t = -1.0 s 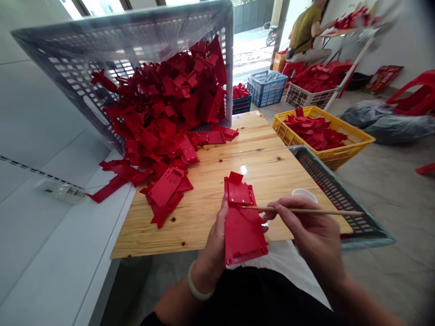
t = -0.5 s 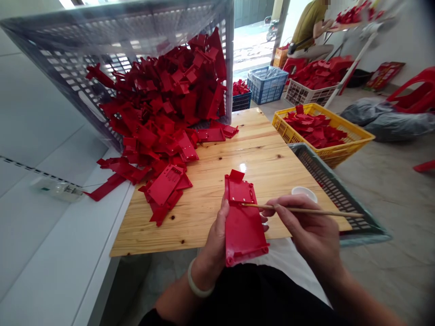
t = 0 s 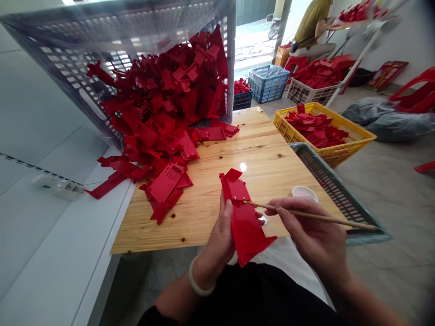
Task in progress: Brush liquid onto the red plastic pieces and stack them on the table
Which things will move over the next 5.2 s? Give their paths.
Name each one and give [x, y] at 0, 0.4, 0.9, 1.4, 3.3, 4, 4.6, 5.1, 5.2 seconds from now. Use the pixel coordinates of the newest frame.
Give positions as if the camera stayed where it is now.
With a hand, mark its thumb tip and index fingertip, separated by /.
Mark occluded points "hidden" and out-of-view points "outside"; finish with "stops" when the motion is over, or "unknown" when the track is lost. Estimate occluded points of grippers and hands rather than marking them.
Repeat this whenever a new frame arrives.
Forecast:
thin wooden brush: [309, 215] [299, 225] [299, 232] [302, 231] [335, 191] [339, 192] [342, 192] [343, 210] [322, 213]
red plastic piece: [245, 219] [244, 219] [244, 217] [247, 215] [270, 166] stops
red plastic piece: [165, 182] [165, 182] [165, 182] [165, 182] [164, 180] [201, 192] [214, 186] [240, 219] [241, 219]
left hand: [229, 196]/[243, 193] [234, 197]/[228, 184] [233, 193]/[235, 186] [235, 190]/[243, 189] [158, 175]/[154, 182] [198, 188]/[200, 180] [217, 182]/[208, 169] [229, 196]/[246, 193] [228, 197]/[248, 197]
right hand: [277, 210]/[274, 206] [266, 217]/[261, 211] [270, 220]/[262, 217] [273, 219]/[267, 215] [324, 189]/[325, 194] [323, 194]/[325, 194] [324, 189]/[326, 195] [312, 204]/[305, 199] [294, 208]/[288, 205]

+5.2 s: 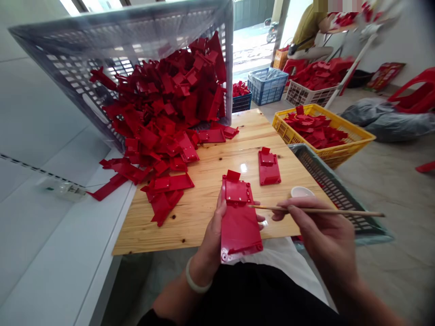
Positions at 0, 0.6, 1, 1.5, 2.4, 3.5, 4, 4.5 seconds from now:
thin wooden brush: [317, 211] [298, 209] [304, 211] [295, 213] [289, 221] hidden [340, 190] [337, 196]
red plastic piece: [239, 218] [240, 219] [240, 217] [240, 218] [241, 214] [251, 160] stops
red plastic piece: [172, 183] [172, 183] [172, 183] [172, 183] [172, 183] [175, 186] [173, 180] [165, 171]
left hand: [227, 197]/[246, 197] [228, 198]/[249, 201] [228, 197]/[228, 183] [231, 200]/[219, 183] [232, 195]/[225, 182] [192, 176]/[194, 168] [172, 188]/[171, 176] [167, 173]/[166, 170]
right hand: [290, 207]/[285, 204] [273, 205]/[269, 203] [277, 208]/[272, 204] [264, 210]/[259, 206] [266, 215]/[259, 211] unknown

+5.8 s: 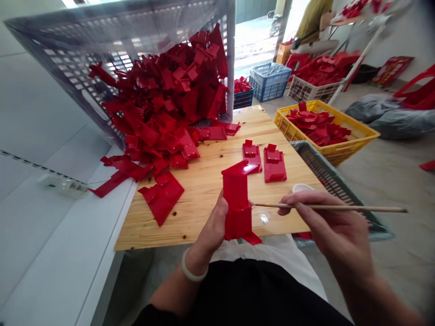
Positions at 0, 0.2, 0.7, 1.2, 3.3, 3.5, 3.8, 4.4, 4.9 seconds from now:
thin wooden brush: [330, 207] [319, 211] [308, 210] [295, 194] hidden [349, 190] [341, 192] [339, 193] [352, 188]
red plastic piece: [238, 203] [236, 200] [238, 201] [238, 202] [259, 155] stops
red plastic piece: [156, 204] [156, 204] [156, 204] [156, 204] hidden [146, 208] [147, 198] [214, 193] [223, 199]
left hand: [222, 196]/[244, 196] [226, 197]/[236, 185] [229, 198]/[235, 183] [219, 189]/[252, 202] unknown
right hand: [296, 204]/[290, 200] [280, 207]/[273, 205] [271, 208]/[266, 204] [280, 193]/[275, 192] unknown

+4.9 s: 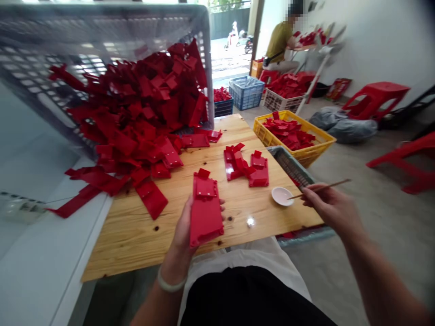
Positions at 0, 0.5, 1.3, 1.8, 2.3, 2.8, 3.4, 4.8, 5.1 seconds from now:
thin wooden brush: [318, 189] [297, 220] [273, 221] [276, 209] [278, 210] [274, 210] [338, 203] [307, 194] [309, 190]
red plastic piece: [205, 210] [221, 221] [222, 220] [224, 221] [225, 219] [225, 217] [236, 159] [257, 159] [257, 159]
red plastic piece: [152, 197] [152, 197] [152, 197] [152, 197] [152, 197] [152, 197] [152, 197] [147, 215] [176, 209]
left hand: [194, 195]/[216, 197] [204, 198]/[231, 209] [207, 198]/[232, 209] [209, 198]/[239, 205] [209, 200]/[235, 206] [211, 197]/[232, 204] [237, 153]/[239, 155] [147, 215]/[153, 203] [169, 202]/[181, 195]
right hand: [299, 188]/[303, 192] [259, 217]/[255, 210] [245, 219]/[239, 212] [251, 207]/[249, 204] [252, 208]/[250, 205] [251, 208]/[249, 206] [307, 195]/[304, 191] [293, 193]/[295, 195] [294, 189]/[297, 194]

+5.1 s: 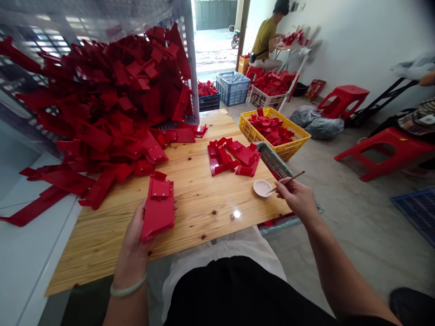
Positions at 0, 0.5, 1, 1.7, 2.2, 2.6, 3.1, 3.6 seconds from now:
thin wooden brush: [286, 182] [289, 183] [282, 194] [252, 202] [256, 204] [249, 223] stops
red plastic piece: [159, 207] [188, 204] [192, 218] [195, 224] [192, 224] [197, 222] stops
left hand: [150, 200]/[164, 193] [177, 192]/[193, 190] [183, 195]/[214, 202] [185, 197]/[218, 205] [185, 197]/[211, 202] [189, 199]/[193, 188] [188, 200]/[193, 187] [187, 195]/[203, 190]
right hand: [273, 182]/[276, 186] [274, 183]/[278, 186] [260, 193]/[256, 189] [231, 202]/[227, 199] [233, 207]/[228, 201] [224, 217]/[213, 213] [227, 218]/[216, 215] [228, 217]/[215, 214]

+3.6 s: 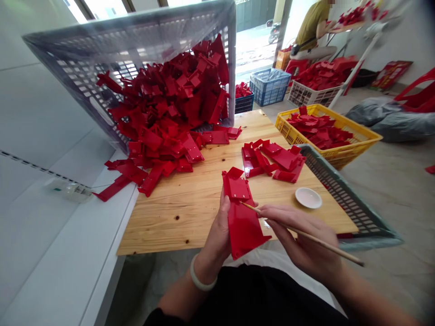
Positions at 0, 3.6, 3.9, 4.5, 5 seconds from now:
thin wooden brush: [300, 233] [366, 196] [352, 194] [346, 195] [352, 193]
red plastic piece: hidden [159, 217] [187, 196] [230, 207] [232, 204]
left hand: [228, 192]/[241, 190] [166, 222]/[165, 213] [195, 203]/[197, 201] [219, 196]/[240, 208] [216, 190]/[245, 206]
right hand: [271, 220]/[259, 213] [326, 188]/[328, 187] [331, 189]/[334, 194] [332, 198]/[329, 198] [330, 196]/[330, 195]

